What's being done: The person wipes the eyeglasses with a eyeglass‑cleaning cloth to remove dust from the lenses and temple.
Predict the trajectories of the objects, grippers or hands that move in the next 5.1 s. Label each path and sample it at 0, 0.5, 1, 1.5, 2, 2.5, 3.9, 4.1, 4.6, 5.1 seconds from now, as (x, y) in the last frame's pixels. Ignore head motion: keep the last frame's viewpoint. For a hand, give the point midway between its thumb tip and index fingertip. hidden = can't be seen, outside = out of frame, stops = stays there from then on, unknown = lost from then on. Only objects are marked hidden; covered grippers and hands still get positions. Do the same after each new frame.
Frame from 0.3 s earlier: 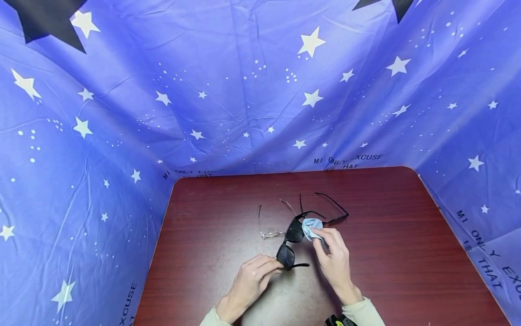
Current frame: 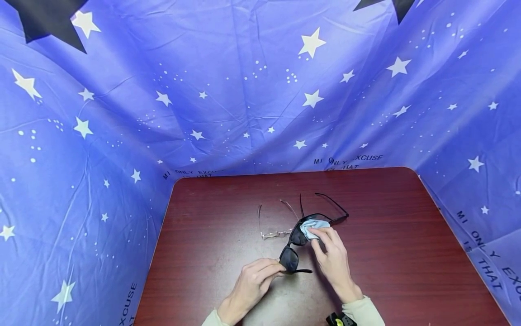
black sunglasses with orange hinge accents: (293, 246) (291, 246) (291, 246) (292, 249) (291, 247) (294, 248) (289, 253) (287, 253) (281, 252) (285, 257)
light blue cleaning cloth: (313, 228) (301, 235) (299, 235) (304, 232) (300, 236) (305, 232) (317, 228) (313, 230) (285, 253) (306, 229)
right hand: (319, 235) (308, 240) (306, 240) (312, 237) (306, 242) (312, 237) (322, 235) (314, 239) (292, 260) (310, 236)

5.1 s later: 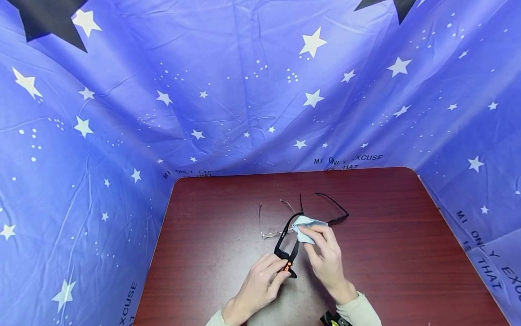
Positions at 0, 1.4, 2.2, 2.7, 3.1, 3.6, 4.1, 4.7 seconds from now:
black sunglasses with orange hinge accents: (286, 256) (286, 253) (281, 251) (280, 251) (279, 251) (279, 250) (277, 250) (291, 258)
light blue cleaning cloth: (307, 228) (306, 232) (294, 243) (292, 242) (293, 241) (294, 241) (296, 245) (295, 230)
left hand: (297, 270) (294, 267) (292, 262) (292, 261) (291, 261) (290, 261) (285, 261) (295, 272)

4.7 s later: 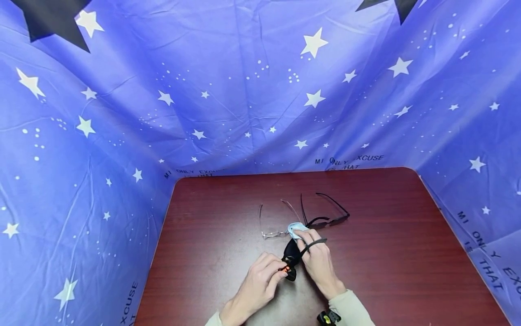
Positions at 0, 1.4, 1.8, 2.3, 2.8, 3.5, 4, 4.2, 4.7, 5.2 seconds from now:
light blue cleaning cloth: (296, 230) (307, 229) (307, 227) (309, 230) (318, 226) (317, 234) (301, 242) (309, 234) (310, 236) (321, 223)
right hand: (304, 237) (314, 235) (315, 234) (316, 236) (323, 231) (328, 235) (320, 236) (328, 230) (328, 233) (336, 221)

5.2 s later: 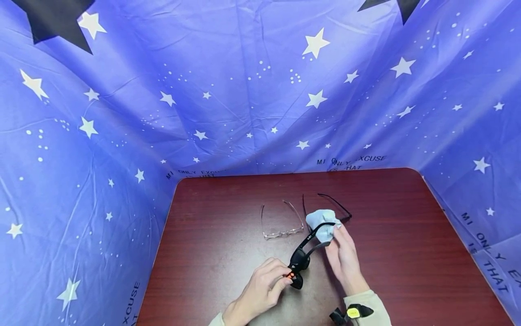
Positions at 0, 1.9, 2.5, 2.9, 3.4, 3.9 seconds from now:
black sunglasses with orange hinge accents: (299, 266) (258, 225) (229, 216) (227, 218) (228, 219) hidden
light blue cleaning cloth: (323, 224) (336, 248) (338, 249) (340, 243) (337, 243) hidden
left hand: (300, 278) (268, 237) (246, 224) (246, 223) (247, 229) unknown
right hand: (338, 222) (352, 246) (349, 245) (351, 244) (347, 246) unknown

